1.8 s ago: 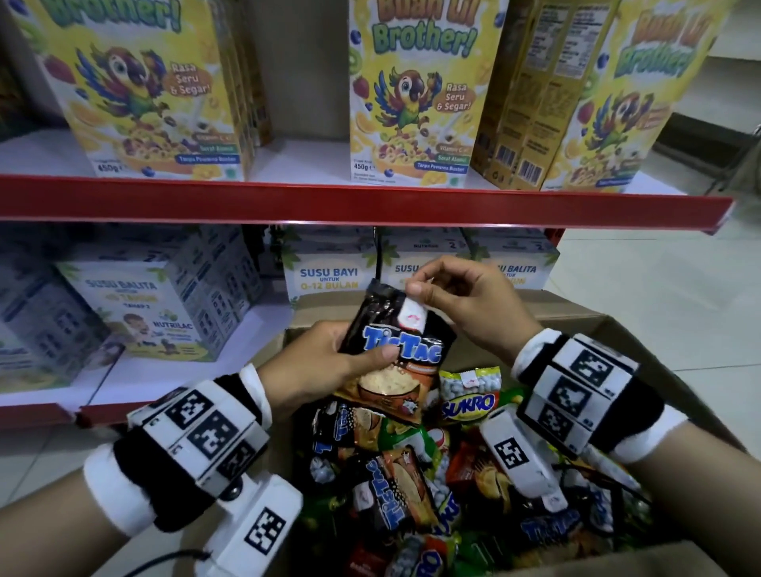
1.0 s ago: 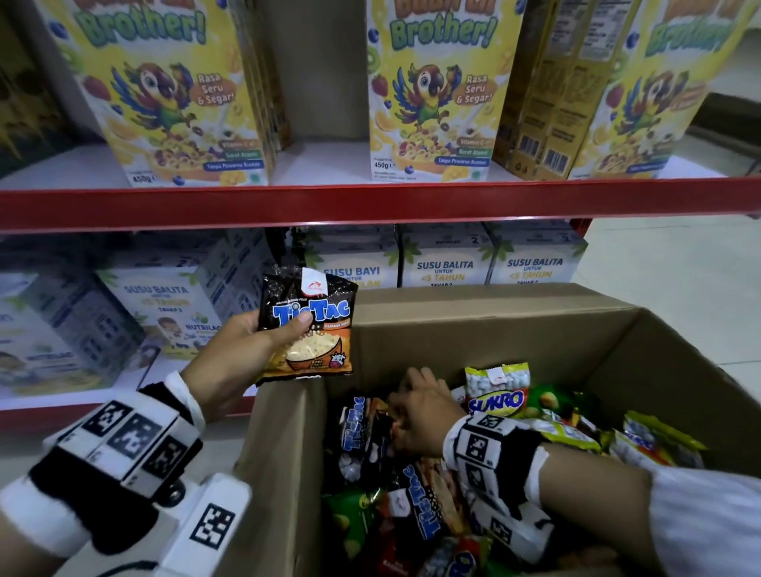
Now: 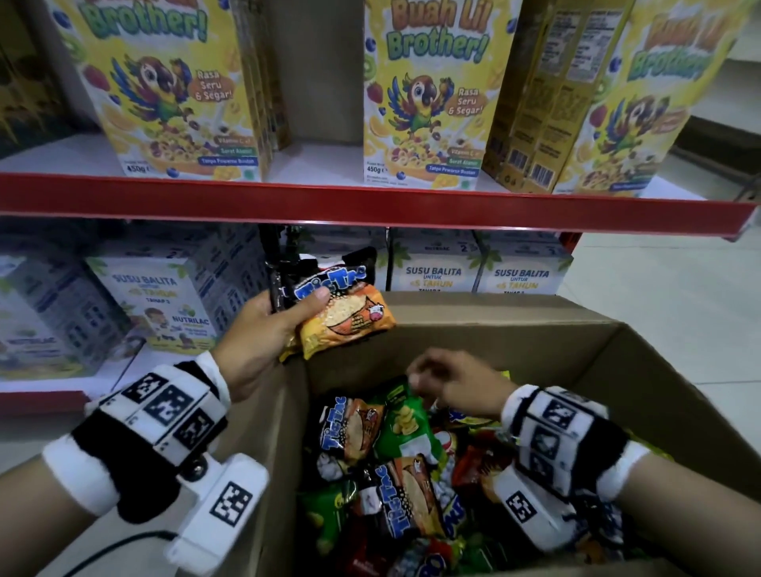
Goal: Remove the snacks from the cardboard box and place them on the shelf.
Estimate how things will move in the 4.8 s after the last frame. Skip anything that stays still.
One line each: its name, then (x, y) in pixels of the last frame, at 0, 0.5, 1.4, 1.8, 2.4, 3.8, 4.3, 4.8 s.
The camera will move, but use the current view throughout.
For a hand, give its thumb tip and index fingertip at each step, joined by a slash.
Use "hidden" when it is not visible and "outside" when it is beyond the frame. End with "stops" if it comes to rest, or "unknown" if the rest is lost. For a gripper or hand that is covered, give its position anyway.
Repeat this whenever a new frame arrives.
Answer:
black TicTac snack packet: (289, 297) (283, 306) (326, 278) (319, 279) (325, 217) hidden hidden hidden
black TicTac snack packet: (339, 303) (338, 312) (357, 287) (350, 300) (355, 223) hidden hidden hidden
black TicTac snack packet: (402, 497) (402, 497) (431, 278) (423, 278) (425, 223) hidden hidden hidden
left hand: (324, 294)/(329, 296) (318, 303)/(325, 299) (376, 293)/(370, 271) (353, 247)/(370, 256) (350, 184)/(362, 203) unknown
right hand: (408, 385)/(404, 383) (401, 494)/(388, 455) (426, 271)/(425, 236) (418, 268)/(419, 238) (429, 232)/(427, 209) unknown

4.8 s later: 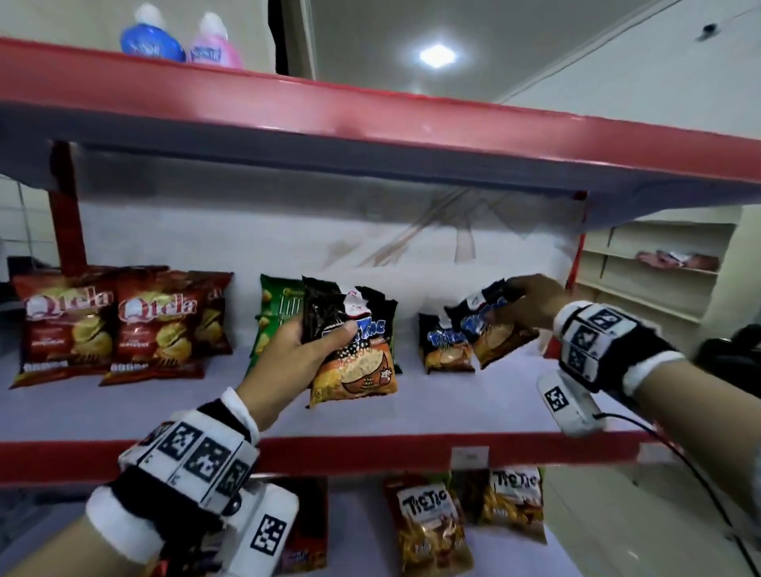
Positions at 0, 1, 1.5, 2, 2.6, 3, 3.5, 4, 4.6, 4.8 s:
black TicTac snack packet: (323, 333) (437, 324) (448, 340) (443, 357) (443, 357) (443, 357) (443, 357) hidden hidden hidden
black TicTac snack packet: (353, 345) (449, 331) (456, 349) (452, 364) (452, 364) (452, 364) (452, 364) hidden hidden hidden
black TicTac snack packet: (493, 321) (500, 342) (470, 357) (463, 371) (462, 374) (462, 374) (462, 374) hidden hidden hidden
left hand: (352, 329)/(353, 324) (448, 312)/(444, 310) (434, 347)/(434, 345) (416, 341)/(419, 351) (420, 343)/(427, 345) (388, 424)/(393, 434) outside outside outside outside
right hand: (486, 322)/(495, 311) (497, 342)/(504, 334) (481, 354)/(480, 342) (471, 363)/(474, 342) (488, 330)/(485, 328) (456, 438)/(455, 437) outside outside outside outside

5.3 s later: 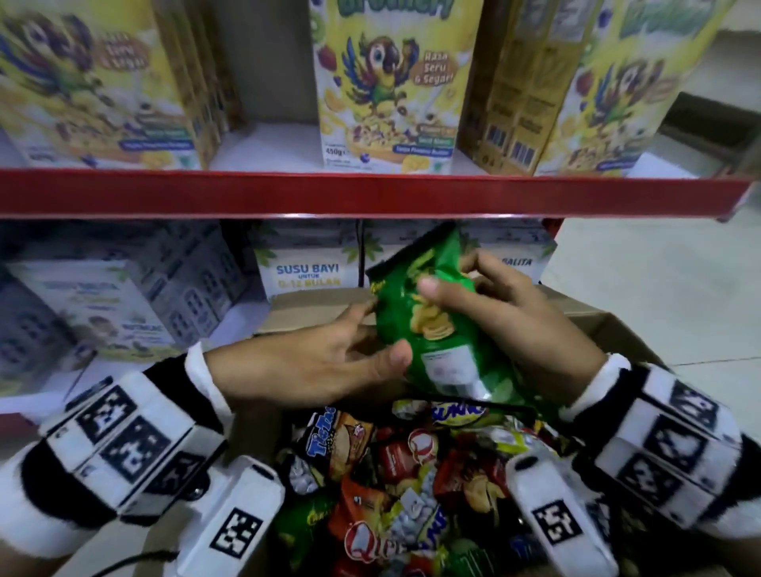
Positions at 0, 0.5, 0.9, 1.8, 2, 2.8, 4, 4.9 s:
green Chitato Lite chip bag: (440, 321) (364, 309) (304, 303) (269, 286) (320, 317) (270, 268) (256, 252) (255, 136)
red Qtela barbeque chip bag: (363, 529) (363, 529) (363, 529) (399, 418) (416, 378) (359, 306) (343, 305) (350, 224)
red Qtela barbeque chip bag: (473, 482) (473, 482) (473, 482) (473, 482) (473, 482) (473, 482) (465, 245) (509, 193)
left hand: (408, 344)/(413, 309) (372, 252)/(404, 268) (305, 270)/(292, 271) (277, 248)/(244, 256) (345, 280)/(351, 281) (345, 289)/(328, 239) (348, 278)/(315, 222) (359, 206)/(303, 135)
right hand: (424, 283)/(437, 295) (424, 304)/(417, 276) (402, 300)/(375, 336) (431, 369)/(424, 363) (464, 302)/(445, 299) (475, 398)/(470, 368) (539, 231)/(490, 213) (520, 272)/(530, 158)

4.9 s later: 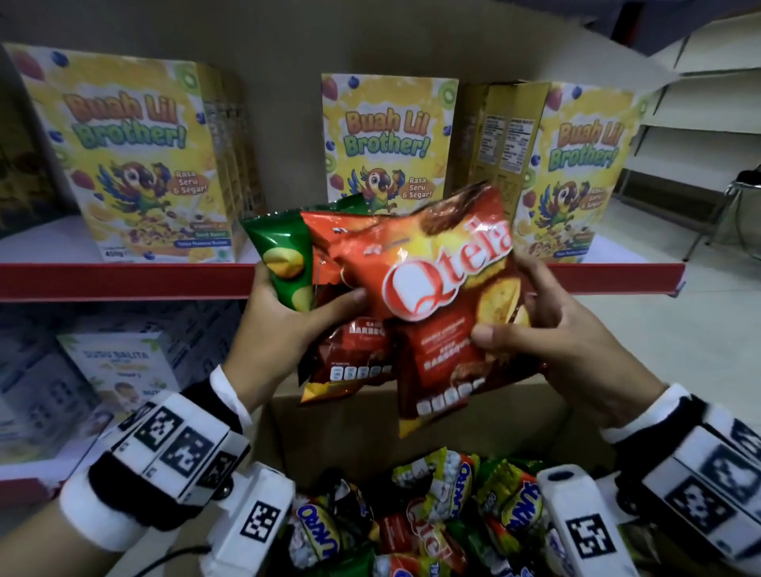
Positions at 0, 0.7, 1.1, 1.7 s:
green Chitato Lite chip bag: (288, 256) (298, 275) (307, 280) (317, 227)
red Qtela barbeque chip bag: (351, 312) (359, 326) (363, 332) (391, 270)
red Qtela barbeque chip bag: (442, 303) (464, 305) (464, 315) (508, 245)
left hand: (357, 298)/(317, 243) (359, 276)/(356, 259) (379, 300)/(388, 271) (391, 265)/(377, 220)
right hand: (474, 347)/(481, 262) (469, 364)/(446, 312) (476, 359)/(451, 309) (529, 272)/(500, 238)

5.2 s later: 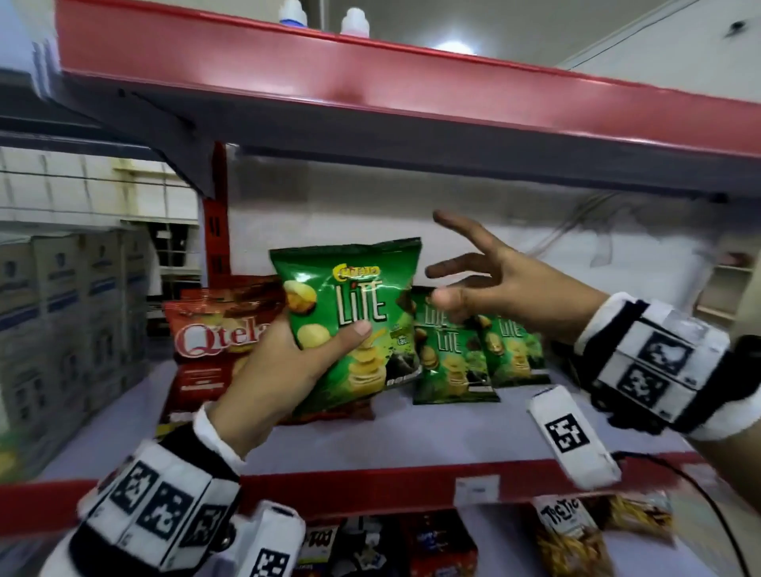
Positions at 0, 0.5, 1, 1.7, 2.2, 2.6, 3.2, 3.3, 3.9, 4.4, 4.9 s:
green Chitato Lite chip bag: (352, 324) (533, 342) (512, 359) (512, 359) hidden hidden hidden hidden hidden hidden hidden
left hand: (356, 328)/(349, 307) (498, 385)/(474, 360) (518, 402)/(510, 386) outside outside outside outside outside outside outside outside
right hand: (433, 291)/(428, 216) (569, 342)/(554, 290) (570, 330)/(567, 302) outside outside outside outside outside outside outside outside

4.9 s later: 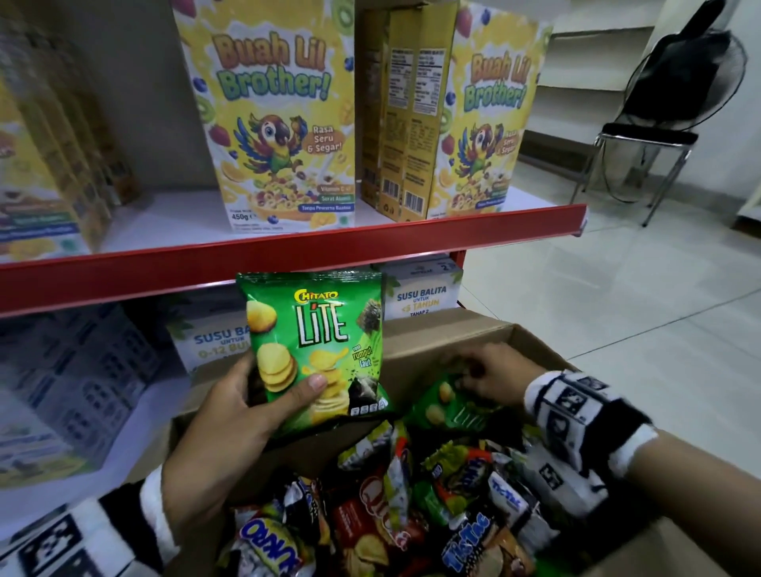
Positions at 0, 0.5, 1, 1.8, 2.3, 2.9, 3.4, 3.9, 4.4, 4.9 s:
green Chitato Lite chip bag: (315, 347) (310, 338) (249, 327) (288, 353) (254, 352) (238, 350) stops
green Chitato Lite chip bag: (452, 407) (410, 396) (352, 361) (414, 343) (348, 378) (324, 366) (319, 370) (324, 374) (300, 361) (292, 380)
yellow Sukro snack packet: (520, 444) (520, 444) (520, 444) (520, 444) (520, 444) (520, 444) (465, 441) (415, 315) (357, 358) (334, 381)
left hand: (317, 388)/(309, 349) (310, 370)/(305, 333) (323, 392)/(296, 329) (262, 354)/(296, 351) (321, 414)/(310, 350) (310, 407)/(294, 337) (307, 398)/(287, 336) (318, 396)/(282, 338) (295, 392)/(267, 331) (336, 422)/(296, 336)
right hand: (459, 386)/(443, 372) (398, 298)/(405, 308) (363, 315)/(380, 245) (415, 288)/(398, 259) (358, 329)/(354, 301) (499, 436)/(489, 410) (459, 409)/(460, 407) (424, 291)/(399, 309) (380, 361)/(362, 328) (358, 370)/(356, 323)

